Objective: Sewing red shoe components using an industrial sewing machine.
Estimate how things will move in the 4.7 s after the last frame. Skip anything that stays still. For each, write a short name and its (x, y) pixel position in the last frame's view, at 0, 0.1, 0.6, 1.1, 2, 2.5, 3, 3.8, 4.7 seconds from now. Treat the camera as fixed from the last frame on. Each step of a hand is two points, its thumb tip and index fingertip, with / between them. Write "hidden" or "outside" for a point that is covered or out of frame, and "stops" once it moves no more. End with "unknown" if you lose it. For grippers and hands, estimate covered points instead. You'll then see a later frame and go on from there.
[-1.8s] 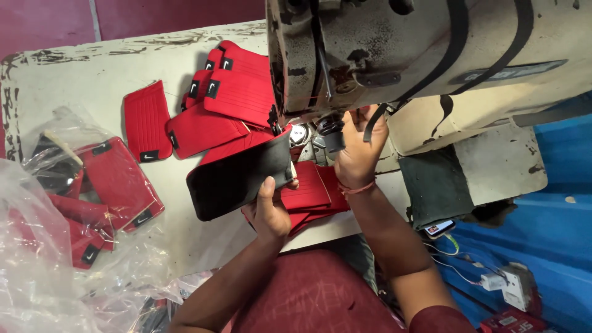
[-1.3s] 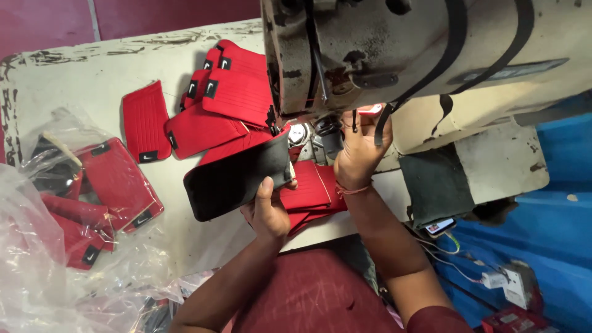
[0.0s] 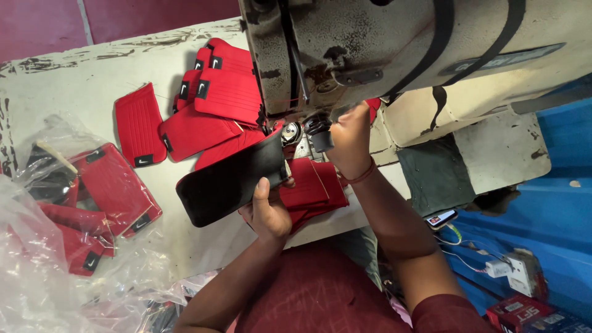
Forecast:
red ribbed shoe panel with black backing: (231, 181) (231, 181) (232, 181) (231, 181) (325, 174) (230, 177) (243, 187) (278, 189) (318, 174)
left hand: (265, 182)/(264, 163) (265, 182)/(262, 164) (266, 181)/(260, 161) (266, 180)/(255, 161) (290, 190)/(292, 181) (267, 186)/(260, 172) (274, 186)/(271, 173) (287, 188)/(271, 186) (271, 186)/(265, 178)
right hand: (316, 127)/(320, 121) (312, 124)/(325, 114) (317, 117)/(328, 120) (333, 126)/(356, 106) (358, 135)/(354, 132) (314, 141)/(324, 127) (316, 147)/(320, 125) (330, 130)/(333, 123) (378, 143)/(344, 124)

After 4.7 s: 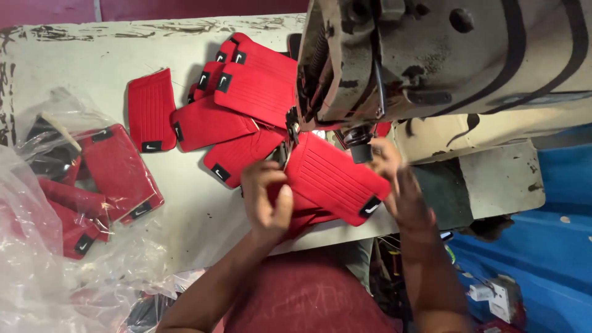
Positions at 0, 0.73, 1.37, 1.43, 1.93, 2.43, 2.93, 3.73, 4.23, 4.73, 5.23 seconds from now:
red ribbed shoe panel with black backing: (335, 179) (342, 166) (337, 149) (337, 147) (342, 155) (304, 195) (314, 235) stops
red-handled thread snips: (388, 165) (388, 165) (388, 165) (388, 165) (388, 165) (388, 165) (370, 166) (379, 168) (381, 169) (386, 169) (389, 166)
left hand: (286, 186)/(282, 178) (291, 171)/(291, 164) (289, 156)/(287, 153) (289, 154)/(287, 151) (306, 174)/(295, 157) (262, 182)/(256, 166) (284, 111)/(292, 101) (274, 168)/(268, 163) (359, 144)/(329, 95) (333, 250)/(326, 243) (295, 249)/(289, 242)
right hand: (401, 155)/(364, 133) (381, 187)/(395, 152) (378, 157)/(389, 125) (380, 159)/(391, 127) (578, 175)/outside unknown

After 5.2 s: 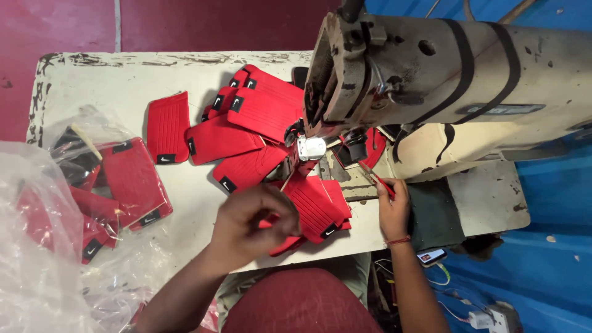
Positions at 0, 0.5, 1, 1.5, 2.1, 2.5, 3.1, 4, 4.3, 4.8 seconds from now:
red-handled thread snips: (377, 181) (389, 189) (330, 223) (313, 224) (333, 189) (307, 194) (247, 236) (233, 165) stops
left hand: (292, 237)/(287, 229) (320, 257)/(317, 254) (300, 245)/(304, 235) (297, 245)/(298, 237) (347, 286)/(366, 273) (310, 222)/(312, 204) (280, 150)/(281, 144) (282, 124)/(280, 121) (285, 120)/(285, 118) (277, 118)/(277, 118)
right hand: (379, 185)/(382, 182) (393, 190)/(397, 186) (346, 220)/(330, 229) (320, 235)/(315, 230) (353, 202)/(348, 202) (329, 203)/(327, 197) (304, 220)/(295, 214) (301, 162)/(296, 134) (300, 161)/(295, 135) (308, 166)/(297, 133)

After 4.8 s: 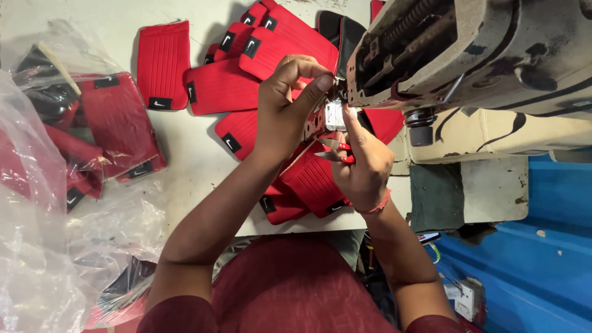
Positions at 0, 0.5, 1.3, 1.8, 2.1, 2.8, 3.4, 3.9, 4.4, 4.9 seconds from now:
red-handled thread snips: (337, 152) (335, 154) (371, 151) (374, 132) (374, 134) (358, 135) hidden hidden hidden (366, 139)
left hand: (328, 81)/(326, 80) (339, 81)/(339, 79) (343, 99)/(341, 89) (344, 105)/(346, 93) (340, 106)/(345, 95) (332, 116)/(328, 102) (319, 164)/(322, 156) (341, 182)/(344, 176) (321, 117)/(321, 115) (322, 118)/(323, 112)
right hand: (347, 142)/(349, 103) (339, 137)/(347, 105) (347, 131)/(355, 116) (350, 117)/(356, 120) (353, 119)/(362, 125) (342, 121)/(353, 115) (389, 118)/(398, 116) (347, 164)/(345, 160) (378, 136)/(371, 132) (348, 123)/(355, 117)

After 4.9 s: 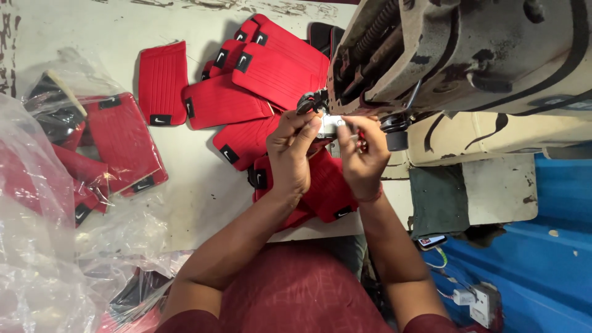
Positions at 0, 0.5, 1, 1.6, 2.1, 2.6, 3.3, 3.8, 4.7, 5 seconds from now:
red-handled thread snips: (361, 142) (350, 142) (341, 141) (349, 136) (327, 182) (315, 181) (322, 168) (367, 156) (350, 141) (346, 137)
left hand: (315, 123)/(315, 117) (315, 123)/(315, 116) (318, 124)/(317, 116) (317, 125)/(318, 117) (307, 153)/(307, 143) (296, 161)/(297, 151) (308, 156)/(318, 138) (320, 123)/(320, 117) stops
right hand: (342, 127)/(348, 121) (330, 123)/(337, 117) (325, 123)/(332, 118) (335, 123)/(339, 119) (314, 165)/(319, 142) (319, 175)/(307, 151) (333, 163)/(325, 144) (356, 134)/(351, 120) (332, 123)/(337, 117) (329, 122)/(332, 114)

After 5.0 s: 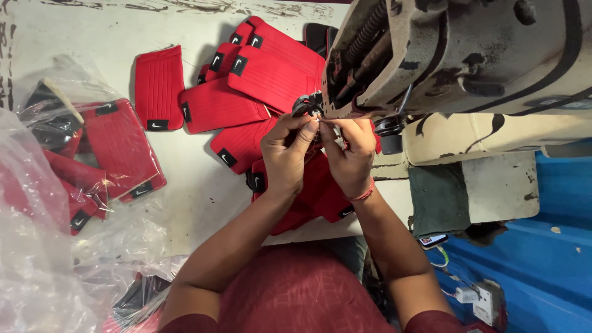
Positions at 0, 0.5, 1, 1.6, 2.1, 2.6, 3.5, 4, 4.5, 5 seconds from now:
red ribbed shoe panel with black backing: (321, 188) (321, 188) (321, 188) (321, 188) (321, 188) (321, 188) (321, 188) (327, 198) (318, 213) (345, 172)
red-handled thread snips: (340, 140) (344, 140) (341, 141) (405, 149) (370, 168) (361, 156) (375, 164) (375, 164) hidden hidden
left hand: (314, 125)/(312, 120) (310, 127)/(309, 120) (311, 127)/(310, 121) (312, 139)/(305, 127) (302, 164)/(298, 158) (292, 151)/(288, 113) (300, 132)/(297, 113) (304, 191)/(308, 180) (293, 187)/(300, 179) (312, 142)/(309, 131)
right hand: (323, 125)/(326, 117) (326, 126)/(331, 120) (322, 126)/(327, 118) (394, 147)/(376, 157) (354, 166)/(352, 163) (362, 163)/(370, 149) (319, 165)/(326, 153) (327, 192)/(330, 177) (336, 158)/(332, 149) (333, 130)/(336, 121)

